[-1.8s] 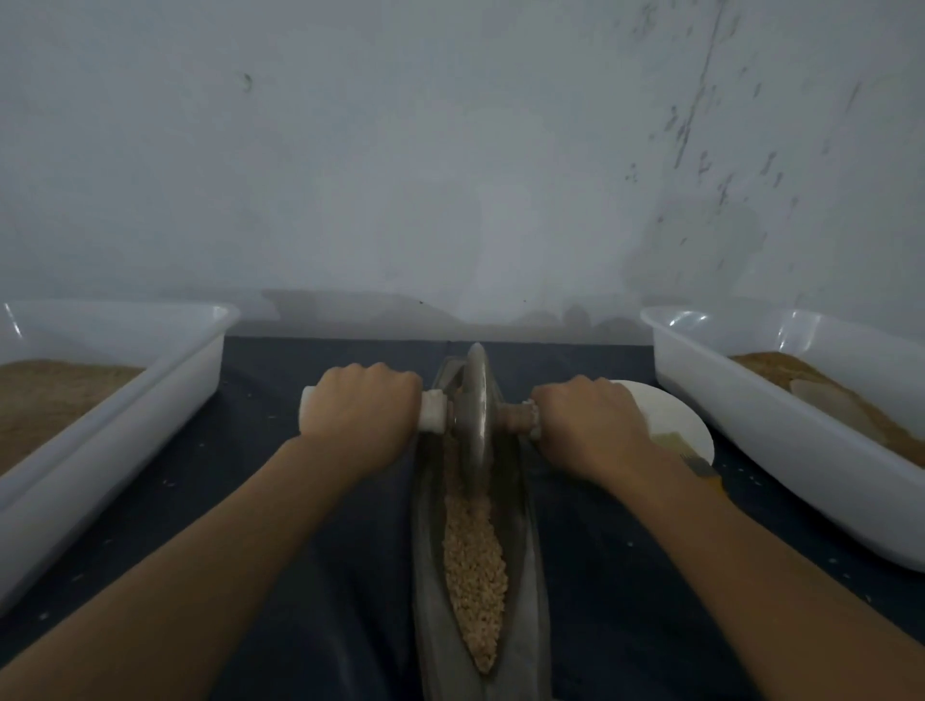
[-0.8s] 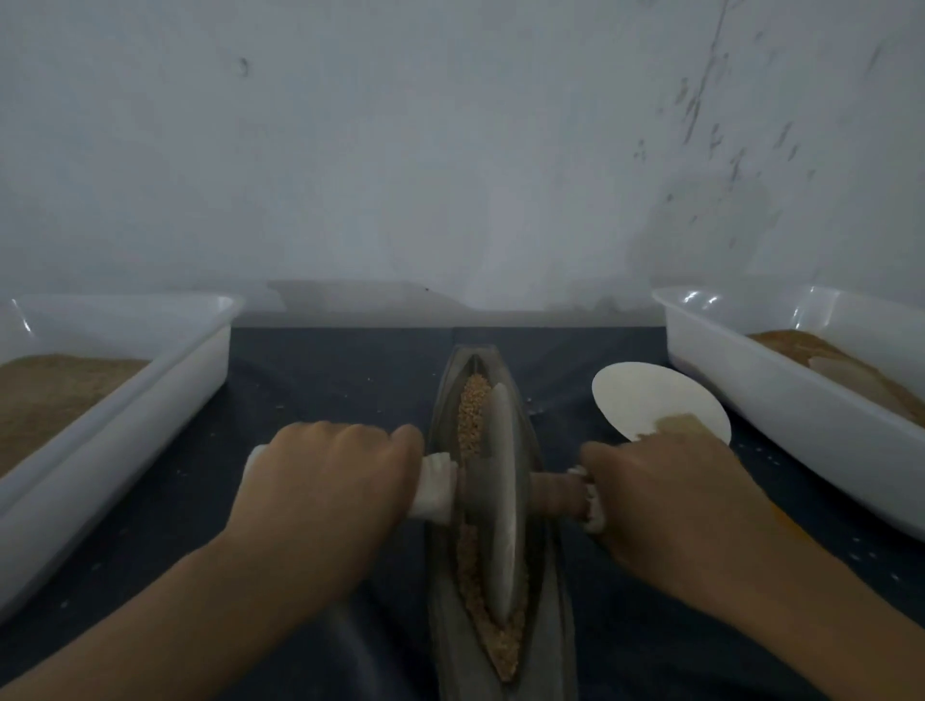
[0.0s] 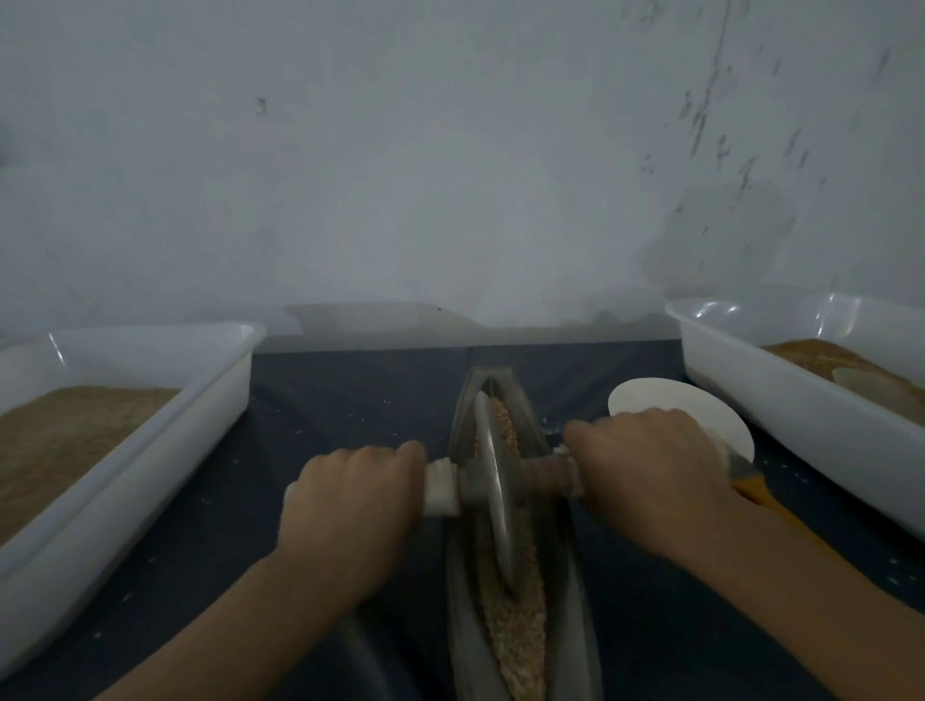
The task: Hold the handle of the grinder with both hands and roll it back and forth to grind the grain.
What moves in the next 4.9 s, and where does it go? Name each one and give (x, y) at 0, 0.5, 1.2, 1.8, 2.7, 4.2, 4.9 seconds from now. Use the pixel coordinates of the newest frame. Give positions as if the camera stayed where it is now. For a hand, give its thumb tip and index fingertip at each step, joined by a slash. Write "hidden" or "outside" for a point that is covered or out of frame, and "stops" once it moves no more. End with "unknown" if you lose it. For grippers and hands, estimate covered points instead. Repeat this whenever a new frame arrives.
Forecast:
metal grinding wheel with wrapped wooden handles: (496, 483) (516, 514) (514, 526) (504, 503) (522, 489) (498, 437) (498, 448)
left hand: (413, 497)/(406, 479) (382, 569)/(401, 517) (380, 587)/(394, 531) (419, 526)/(408, 495) (406, 500)/(412, 482) (416, 446)/(413, 439) (414, 455)/(410, 452)
right hand: (578, 471)/(586, 458) (602, 536)/(621, 519) (623, 563)/(627, 527) (599, 512)/(605, 497) (605, 508)/(628, 500) (575, 431)/(577, 423) (576, 436)/(580, 430)

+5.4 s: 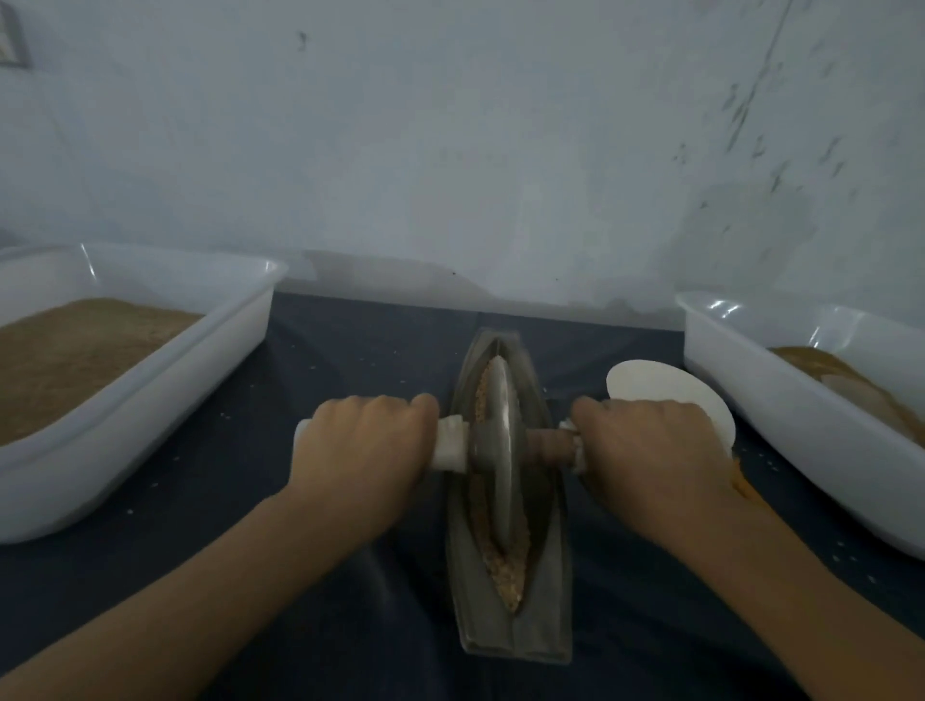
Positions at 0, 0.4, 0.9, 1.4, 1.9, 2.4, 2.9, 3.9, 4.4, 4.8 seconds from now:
metal grinding wheel with wrapped wooden handles: (502, 447) (508, 406) (505, 383) (501, 423) (515, 456) (503, 394) (495, 395) (507, 438) (505, 383) (503, 454)
left hand: (405, 459)/(405, 441) (435, 390)/(434, 381) (435, 372)/(432, 369) (419, 422)/(414, 413) (410, 455)/(415, 438) (433, 384)/(430, 377) (426, 391)/(422, 387) (407, 445)/(417, 424) (428, 371)/(431, 364) (378, 494)/(398, 456)
right hand: (595, 469)/(600, 448) (576, 420)/(590, 410) (569, 386)/(576, 380) (597, 443)/(601, 427) (599, 492)/(618, 472) (576, 400)/(580, 392) (583, 398)/(578, 389) (602, 465)/(614, 452) (575, 390)/(579, 382) (619, 476)/(620, 463)

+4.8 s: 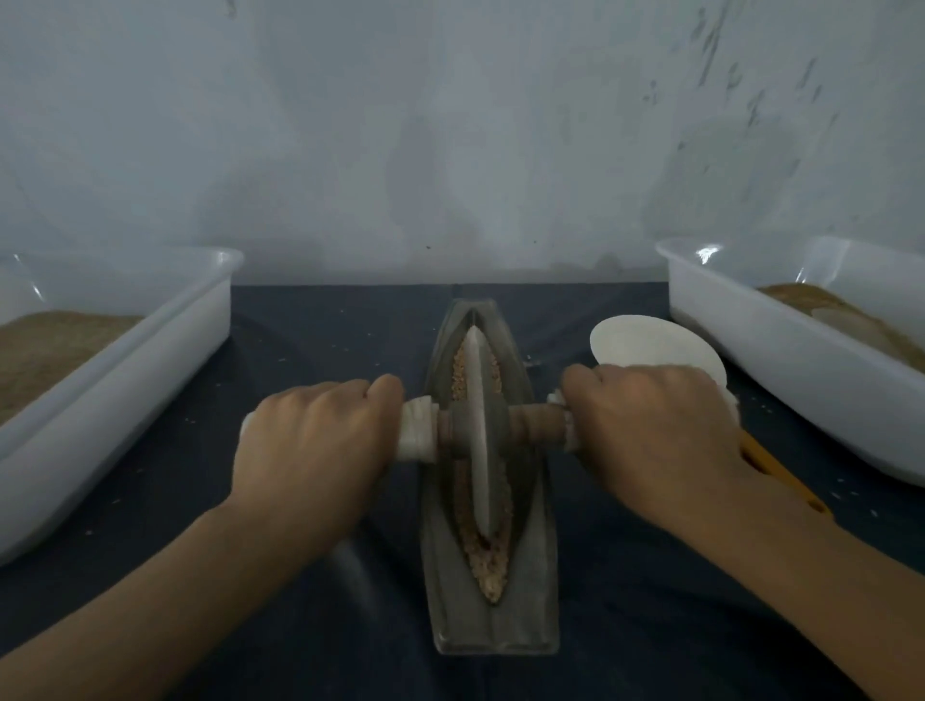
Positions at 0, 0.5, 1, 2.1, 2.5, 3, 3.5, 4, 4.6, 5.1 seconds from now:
metal grinding wheel with wrapped wooden handles: (481, 428) (486, 413) (473, 353) (493, 425) (484, 387) (485, 353) (483, 415) (495, 436) (491, 403) (486, 356)
left hand: (355, 483)/(367, 442) (376, 440)/(382, 408) (401, 351)/(398, 342) (359, 460)/(377, 423) (393, 386)/(392, 370) (391, 352)/(397, 344) (354, 450)/(363, 426) (371, 463)/(371, 427) (388, 402)/(386, 384) (397, 349)/(399, 341)
right hand: (607, 437)/(605, 423) (582, 430)/(591, 412) (550, 353)/(552, 342) (586, 445)/(597, 428) (562, 395)/(573, 386) (548, 349)/(557, 345) (590, 421)/(595, 410) (604, 469)/(608, 442) (571, 426)/(585, 407) (551, 357)/(563, 351)

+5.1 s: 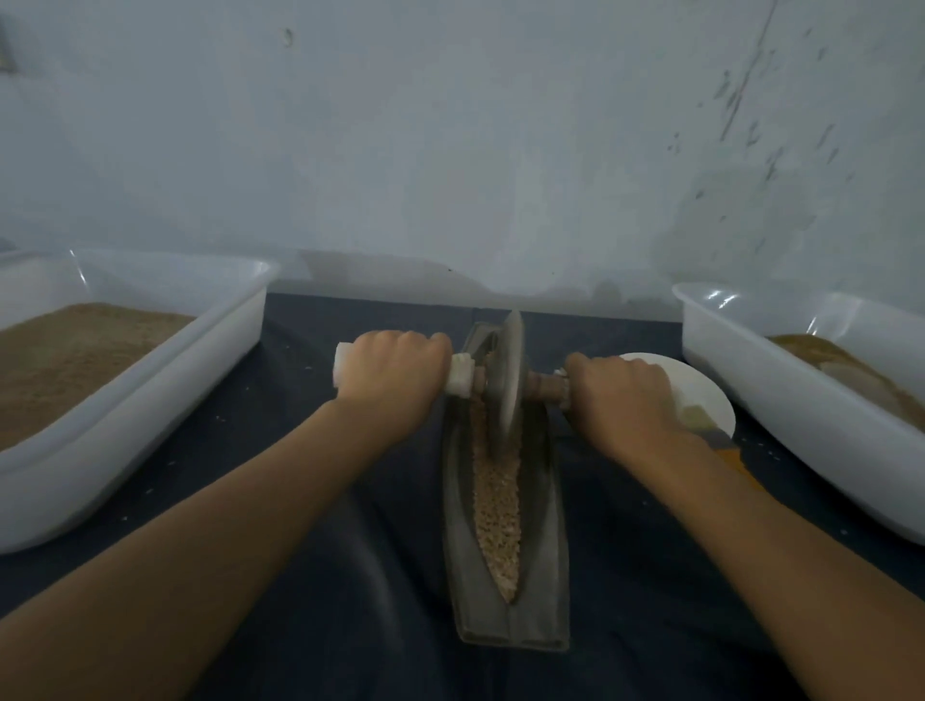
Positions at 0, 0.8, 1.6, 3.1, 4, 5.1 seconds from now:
metal grinding wheel with wrapped wooden handles: (507, 382) (508, 427) (514, 462) (507, 436) (498, 378) (509, 462)
left hand: (424, 367)/(427, 360) (417, 423)/(416, 404) (377, 491)/(397, 444) (393, 445)/(401, 425) (422, 364)/(422, 363) (364, 503)/(388, 459)
right hand: (569, 387)/(581, 383) (584, 446)/(596, 432) (606, 499)/(616, 481) (586, 446)/(595, 439) (565, 385)/(565, 376) (598, 504)/(601, 475)

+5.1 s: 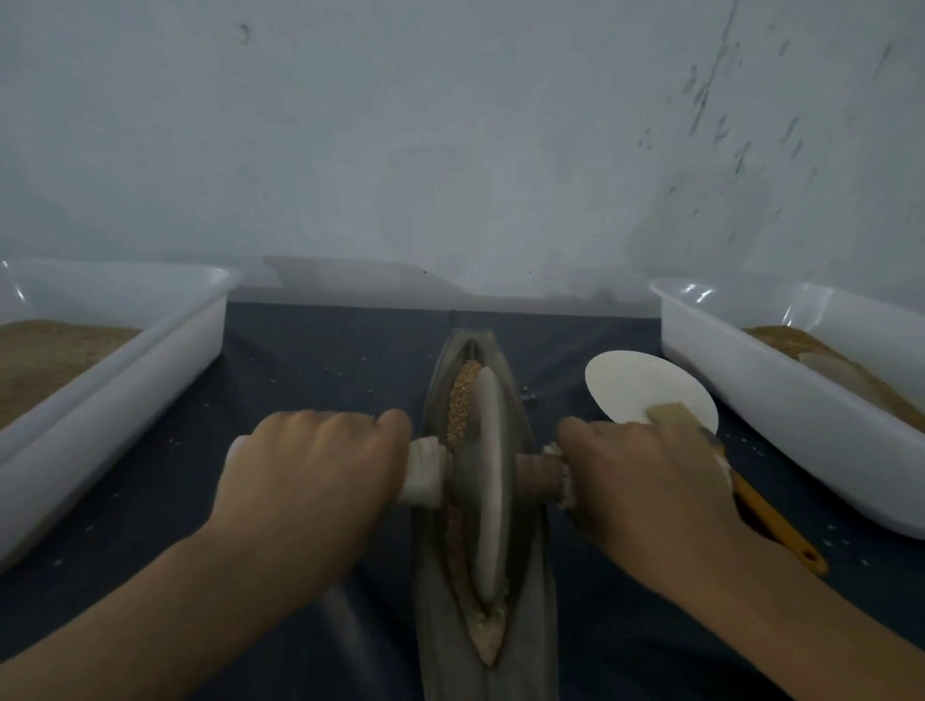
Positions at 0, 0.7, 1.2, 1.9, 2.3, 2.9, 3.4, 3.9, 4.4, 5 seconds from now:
metal grinding wheel with wrapped wooden handles: (488, 476) (483, 475) (484, 444) (487, 458) (474, 393) (480, 405) (487, 477) (485, 452) (480, 400) (478, 390)
left hand: (332, 528)/(356, 481) (348, 536)/(366, 482) (385, 453)/(385, 429) (371, 483)/(380, 451) (393, 391)/(391, 385) (391, 399)/(391, 390) (339, 534)/(359, 482) (381, 456)/(387, 431) (396, 396)/(394, 390) (392, 387)/(393, 380)
right hand: (584, 514)/(586, 484) (587, 517)/(592, 487) (566, 463)/(571, 444) (584, 482)/(581, 458) (554, 391)/(548, 378) (549, 411)/(559, 400) (592, 496)/(587, 476) (563, 466)/(571, 448) (548, 395)/(550, 383) (554, 389)/(554, 375)

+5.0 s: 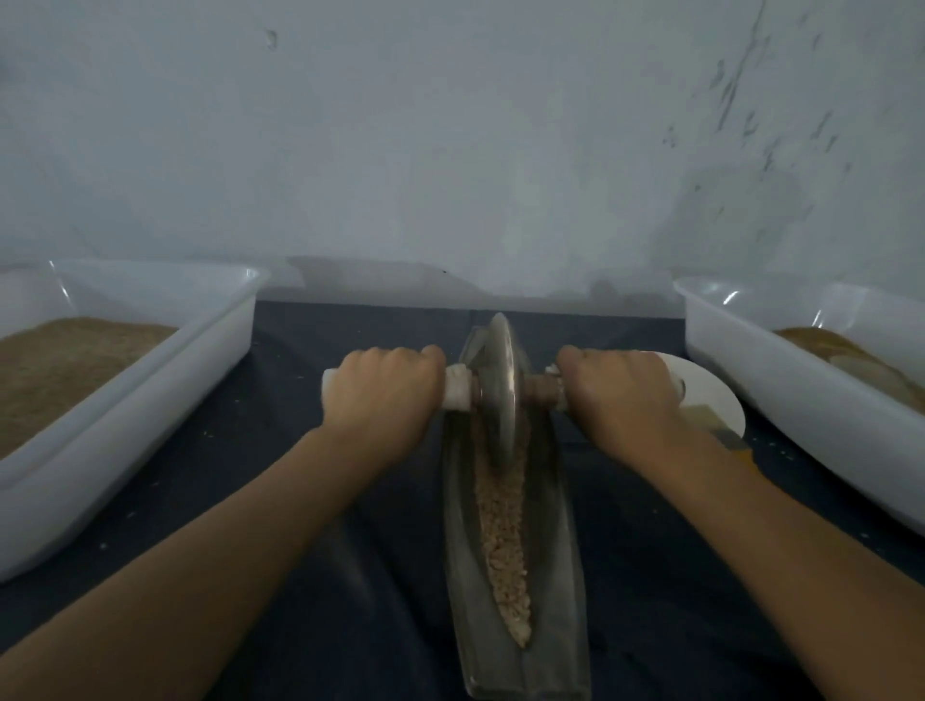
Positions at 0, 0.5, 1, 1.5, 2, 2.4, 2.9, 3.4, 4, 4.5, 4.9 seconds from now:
metal grinding wheel with wrapped wooden handles: (500, 389) (517, 457) (516, 464) (502, 413) (496, 399) (527, 477) (505, 426) (503, 396) (499, 397) (500, 451) (501, 434)
left hand: (416, 385)/(418, 378) (387, 487)/(402, 450) (391, 498)/(409, 452) (418, 408)/(415, 398) (417, 394)/(415, 387) (368, 504)/(388, 467) (423, 429)/(416, 413) (426, 386)/(420, 382) (424, 394)/(417, 389) (410, 463)/(403, 447) (422, 435)/(410, 425)
right hand: (576, 390)/(576, 375) (625, 512)/(619, 470) (613, 492)/(615, 468) (584, 415)/(584, 404) (587, 399)/(580, 388) (638, 534)/(635, 491) (583, 428)/(588, 414) (575, 394)/(577, 383) (582, 395)/(576, 386) (602, 460)/(599, 447) (586, 440)/(592, 427)

